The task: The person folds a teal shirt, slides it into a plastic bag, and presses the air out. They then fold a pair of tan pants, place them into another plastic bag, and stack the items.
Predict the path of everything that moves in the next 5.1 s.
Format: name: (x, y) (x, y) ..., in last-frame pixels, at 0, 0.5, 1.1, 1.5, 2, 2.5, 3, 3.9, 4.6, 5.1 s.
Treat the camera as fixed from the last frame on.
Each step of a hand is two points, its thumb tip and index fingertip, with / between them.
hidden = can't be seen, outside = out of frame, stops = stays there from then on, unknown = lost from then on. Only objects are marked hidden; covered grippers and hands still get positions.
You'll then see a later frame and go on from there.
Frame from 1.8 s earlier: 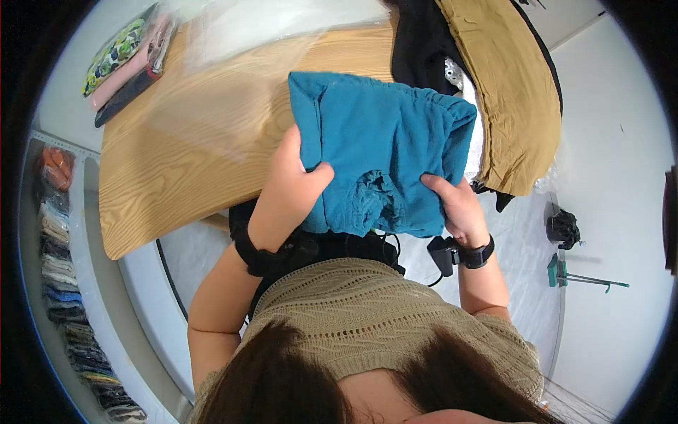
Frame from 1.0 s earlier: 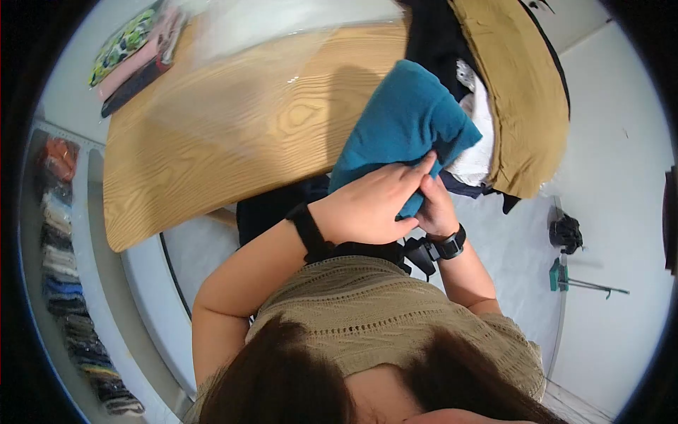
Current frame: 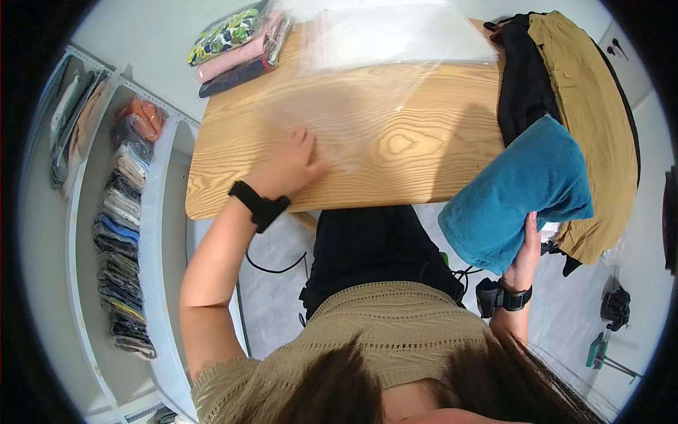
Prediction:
teal shirt: (516, 191) (542, 198) (553, 208) (567, 209) (564, 207) (553, 201) (552, 201) (554, 197) (468, 189) (441, 179)
clear plastic bag: (341, 108) (402, 135) (399, 142) (397, 138) (420, 24) (322, 38) (321, 64) (402, 107) (390, 102) (364, 64)
left hand: (324, 165)/(315, 136) (358, 208)/(370, 178) (372, 206)/(372, 168) (397, 202)/(399, 196) (281, 56)/(299, 47) (266, 110)/(271, 96) (286, 115)/(301, 105) (388, 179)/(394, 147) (362, 125)/(382, 95) (381, 134)/(411, 91)
right hand: (531, 213)/(519, 199) (559, 221)/(550, 206) (569, 232)/(557, 213) (579, 236)/(571, 217) (577, 236)/(569, 215) (567, 230)/(558, 212) (566, 229)/(557, 212) (570, 222)/(562, 203) (494, 196)/(488, 183) (454, 165)/(449, 159)

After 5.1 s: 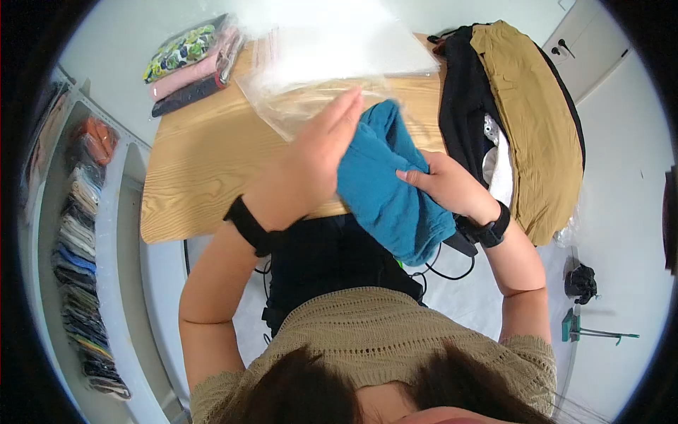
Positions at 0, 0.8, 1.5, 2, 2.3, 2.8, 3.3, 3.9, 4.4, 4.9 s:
teal shirt: (390, 182) (351, 123) (365, 89) (340, 103) (316, 124) (297, 138) (272, 149) (272, 146) (252, 144) (238, 135)
clear plastic bag: (318, 79) (322, 65) (370, 84) (341, 103) (318, 135) (307, 158) (294, 163) (287, 166) (283, 165) (274, 160)
left hand: (334, 143)/(362, 102) (392, 193)/(436, 161) (379, 203)/(410, 173) (385, 248)/(414, 224) (339, 232)/(366, 198) (292, 236)/(309, 205) (345, 251)/(343, 220) (339, 239)/(339, 211) (336, 247)/(339, 228) (329, 253)/(331, 227)
right hand: (401, 169)/(396, 164) (367, 146)/(361, 134) (393, 105)/(393, 102) (357, 95)/(364, 98) (330, 101)/(343, 99) (330, 129)/(349, 87) (312, 132)/(323, 93) (317, 135)/(323, 103) (261, 206)/(234, 169) (252, 191)/(227, 159)

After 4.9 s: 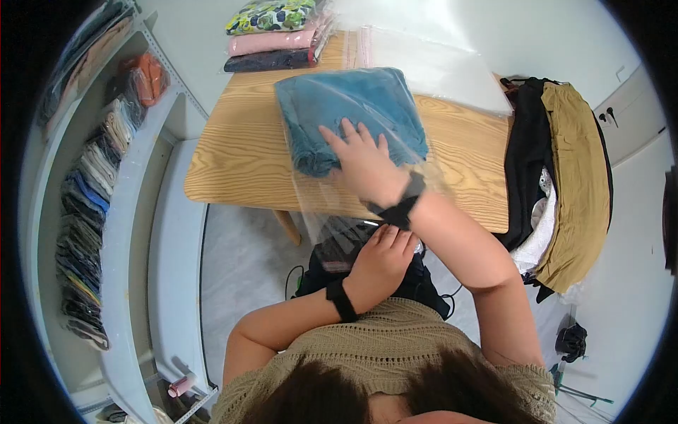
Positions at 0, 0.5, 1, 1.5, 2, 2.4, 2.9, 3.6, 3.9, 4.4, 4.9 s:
teal shirt: (350, 119) (353, 123) (378, 131) (377, 135) stops
clear plastic bag: (353, 154) (358, 164) (375, 164) (379, 165) (374, 167) (375, 169) (380, 176) (383, 141) (380, 140) (379, 137) (374, 134)
left hand: (404, 257)/(412, 234) (264, 108)/(274, 116) (324, 133)/(324, 114) (346, 154)/(356, 113) unknown
right hand: (338, 178)/(322, 137) (430, 113)/(433, 122) (451, 141)/(445, 142) (393, 146)/(386, 110) (394, 157)/(384, 123) (443, 176)/(414, 157) (457, 225)/(437, 199) (461, 167)/(452, 183) (456, 162)/(450, 176) (450, 136)/(445, 145) (376, 170)/(372, 137)

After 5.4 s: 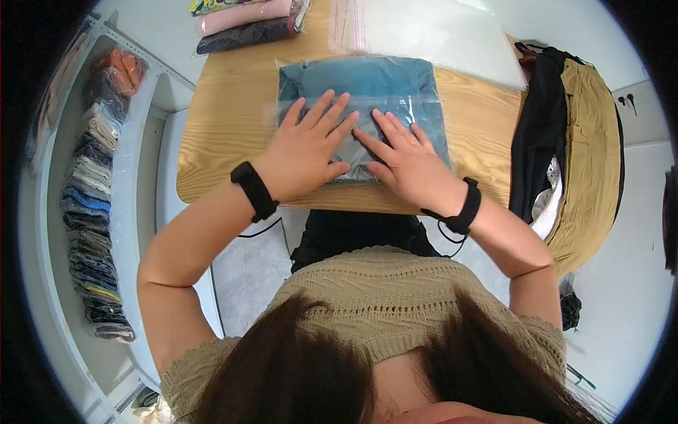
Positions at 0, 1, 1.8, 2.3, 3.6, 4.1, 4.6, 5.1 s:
teal shirt: (361, 119) (357, 117) (355, 115) (357, 115) (360, 89) (344, 80) (347, 114) (345, 115)
clear plastic bag: (361, 119) (357, 111) (354, 106) (359, 112) (363, 91) (345, 79) (348, 114) (345, 114)
left hand: (343, 162)/(355, 115) (341, 163)/(350, 112) (342, 154)/(362, 101) (332, 148)/(363, 96) (236, 69)/(246, 63) (259, 90)/(258, 83) (281, 115)/(280, 123) (270, 121)/(278, 115)
right hand: (371, 166)/(364, 132) (386, 152)/(371, 118) (392, 136)/(374, 110) (390, 137)/(373, 108) (455, 92)/(446, 82) (434, 79)/(426, 74) (419, 109)/(416, 118) (418, 103)/(408, 109)

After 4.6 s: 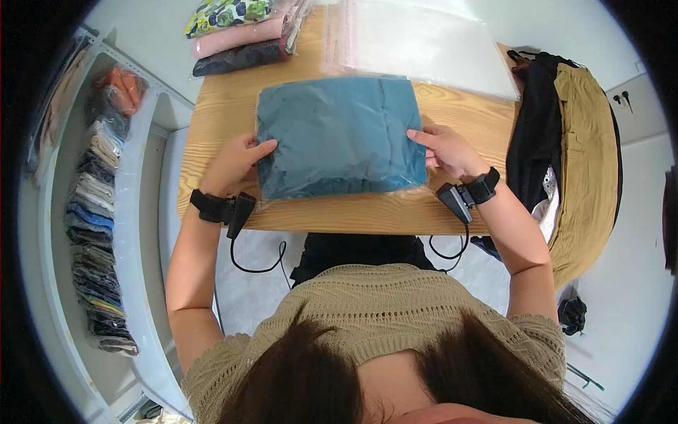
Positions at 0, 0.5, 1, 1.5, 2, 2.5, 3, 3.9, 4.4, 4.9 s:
teal shirt: (340, 138) (337, 139) (272, 69) outside outside (236, 1) outside stops
clear plastic bag: (340, 138) (337, 139) (272, 69) outside outside (236, 1) outside stops
tan pants: (587, 175) (587, 175) (587, 175) (587, 175) (587, 175) (587, 175) (587, 175) (572, 161) (582, 161) (486, 233)
left hand: (275, 141)/(275, 148) (265, 148)/(272, 141) (182, 95)/(188, 77) (167, 48)/(172, 52) (234, 65)/(239, 66) (239, 73)/(244, 79) (238, 78)/(247, 84) (291, 87)/(298, 86) (309, 106)/(316, 103) (429, 205)/(432, 175)
right hand: (411, 130)/(408, 138) (409, 124)/(400, 130) (379, 46)/(359, 55) outside outside outside outside (610, 139)/(610, 141) (630, 135)/(629, 135) (451, 247)/(452, 240)

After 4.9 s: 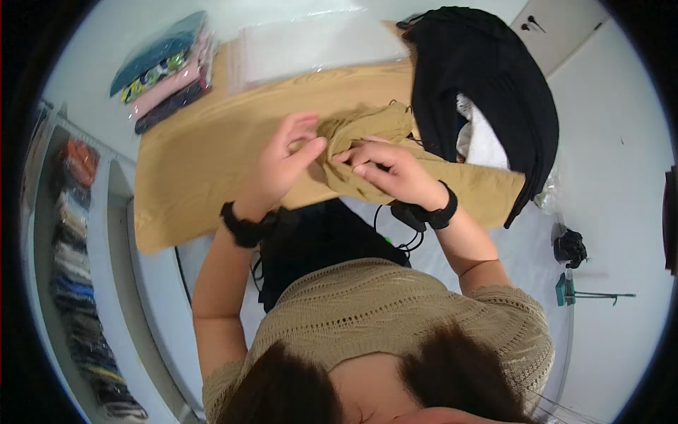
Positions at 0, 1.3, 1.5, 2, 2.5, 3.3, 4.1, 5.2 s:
tan pants: (408, 164) (451, 214) (483, 199) (511, 218) (508, 234) (519, 240) (483, 248) (471, 236)
left hand: (318, 141)/(316, 120) (431, 188)/(435, 168) (489, 145)/(485, 127) (552, 152)/(554, 138) (547, 167)/(556, 162) (533, 204)/(546, 200) (520, 222)/(529, 224) (509, 222)/(508, 198)
right hand: (357, 171)/(356, 166) (514, 222)/(518, 211) (546, 202)/(561, 175) (603, 216)/(605, 213) (597, 227)/(600, 218) (582, 263)/(592, 260) (541, 232)/(550, 214) (526, 223)/(532, 210)

